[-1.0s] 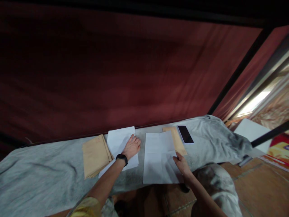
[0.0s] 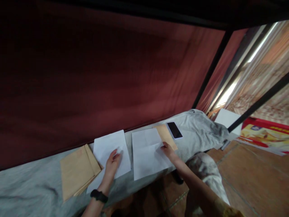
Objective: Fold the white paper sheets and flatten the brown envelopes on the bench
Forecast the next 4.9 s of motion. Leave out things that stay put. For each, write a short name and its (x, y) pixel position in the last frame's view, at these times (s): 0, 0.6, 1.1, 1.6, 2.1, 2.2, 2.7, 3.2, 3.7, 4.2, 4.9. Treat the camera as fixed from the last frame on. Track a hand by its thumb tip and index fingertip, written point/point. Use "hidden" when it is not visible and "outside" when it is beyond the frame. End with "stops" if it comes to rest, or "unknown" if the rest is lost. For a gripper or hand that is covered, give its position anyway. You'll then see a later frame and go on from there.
white paper sheet: (150, 152) (149, 151) (147, 152) (147, 152) (148, 154) (148, 154) (147, 154) (148, 150) (149, 152) (149, 152) (148, 158)
left hand: (118, 154)/(117, 149) (156, 161)/(154, 150) (149, 163)/(146, 152) (146, 155)/(143, 147) (144, 139)/(140, 134) (144, 140)/(139, 135) (144, 140)/(138, 135) (154, 161)/(152, 151) (145, 180)/(144, 167) (142, 179)/(146, 170) (132, 178)/(140, 165)
right hand: (161, 147)/(160, 147) (160, 151)/(159, 143) (152, 158)/(150, 150) (151, 151)/(151, 143) (147, 137)/(148, 132) (149, 137)/(149, 131) (152, 153)/(151, 143) (154, 159)/(153, 149) (167, 169)/(163, 157) (168, 170)/(163, 158) (172, 164)/(162, 159)

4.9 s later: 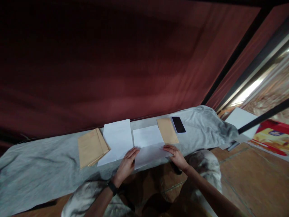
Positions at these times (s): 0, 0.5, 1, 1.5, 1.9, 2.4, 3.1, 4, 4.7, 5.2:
white paper sheet: (149, 146) (148, 136) (151, 142) (151, 126) (152, 136) (149, 141) stops
left hand: (133, 161)/(141, 151) (136, 146)/(137, 146) (134, 151)/(139, 146) (136, 136)/(133, 140) (139, 132)/(136, 128) (138, 143)/(139, 135) (148, 142)/(147, 135) (149, 129)/(146, 124) (142, 130)/(138, 125) (142, 130)/(138, 125)
right hand: (171, 156)/(162, 150) (162, 138)/(162, 140) (166, 144)/(164, 142) (170, 128)/(172, 132) (167, 123)/(165, 124) (159, 131)/(157, 124) (151, 143)/(148, 136) (151, 143)/(151, 134) (147, 127)/(150, 122) (146, 145)/(148, 137)

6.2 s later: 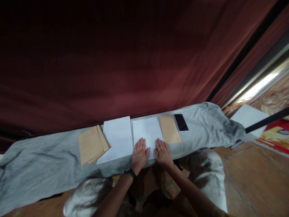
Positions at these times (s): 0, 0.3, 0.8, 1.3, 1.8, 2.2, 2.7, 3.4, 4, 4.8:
left hand: (148, 150)/(145, 140) (148, 149)/(146, 140) (147, 144)/(147, 136) (145, 127)/(143, 122) (145, 127)/(142, 121) (145, 127)/(142, 122) (148, 135)/(147, 129) (144, 162)/(144, 152) (138, 160)/(143, 156) (130, 153)/(140, 149)
right hand: (156, 150)/(156, 141) (155, 148)/(154, 140) (152, 147)/(150, 139) (151, 144)/(150, 137) (148, 123)/(150, 118) (146, 135)/(147, 129) (152, 153)/(152, 144) (162, 159)/(161, 149) (168, 155)/(163, 147) (164, 149)/(160, 145)

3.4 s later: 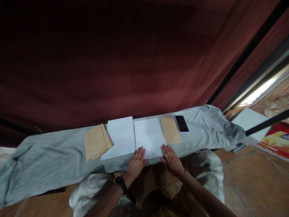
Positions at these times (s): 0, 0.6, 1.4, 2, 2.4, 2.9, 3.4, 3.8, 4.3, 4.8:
white paper sheet: (150, 138) (149, 138) (150, 141) (149, 135) (149, 132) stops
left hand: (145, 160)/(145, 151) (140, 157)/(145, 154) (133, 151)/(142, 147) (137, 148)/(141, 146) (138, 140)/(138, 143) (136, 135)/(136, 138) (135, 136)/(135, 131) (145, 141)/(147, 135) (146, 143)/(145, 134) (155, 132)/(152, 126)
right hand: (162, 158)/(162, 148) (169, 154)/(164, 146) (165, 148)/(161, 145) (167, 145)/(161, 142) (162, 136)/(163, 136) (160, 130)/(162, 129) (159, 131)/(163, 128) (156, 131)/(157, 125) (151, 136)/(154, 128) (154, 137)/(154, 128)

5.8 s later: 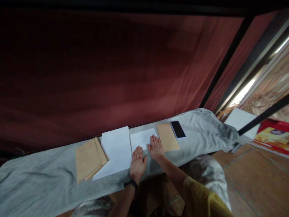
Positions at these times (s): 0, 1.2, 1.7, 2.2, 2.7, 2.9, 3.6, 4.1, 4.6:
left hand: (146, 157)/(142, 147) (143, 153)/(143, 144) (144, 142)/(140, 136) (143, 140)/(141, 135) (143, 143)/(141, 137) (143, 144)/(142, 137) (147, 137)/(143, 132) (142, 142)/(140, 136) (142, 142)/(139, 136)
right hand: (149, 144)/(151, 137) (146, 141)/(147, 135) (148, 137)/(150, 131) (148, 137)/(149, 131) (148, 137)/(149, 131) (145, 138)/(144, 132) (149, 137)/(150, 130) (146, 141)/(146, 135) (150, 146)/(153, 138)

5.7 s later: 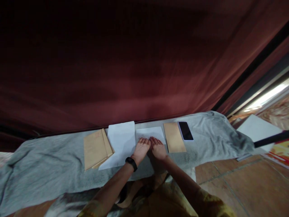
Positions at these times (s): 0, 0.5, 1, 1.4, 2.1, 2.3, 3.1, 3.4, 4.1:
left hand: (147, 145)/(150, 142) (148, 144)/(147, 141) (142, 143)/(143, 134) (142, 144)/(139, 133) (152, 143)/(150, 136) (149, 142)/(148, 135) (148, 139)/(144, 133) (151, 141)/(148, 134) (149, 142)/(145, 135)
right hand: (152, 145)/(149, 140) (158, 140)/(157, 139) (160, 148)/(158, 150) (154, 144)/(154, 137) (155, 145)/(154, 138) (153, 141)/(152, 135) (153, 138)/(155, 131) (154, 138)/(156, 132) (155, 142)/(158, 135)

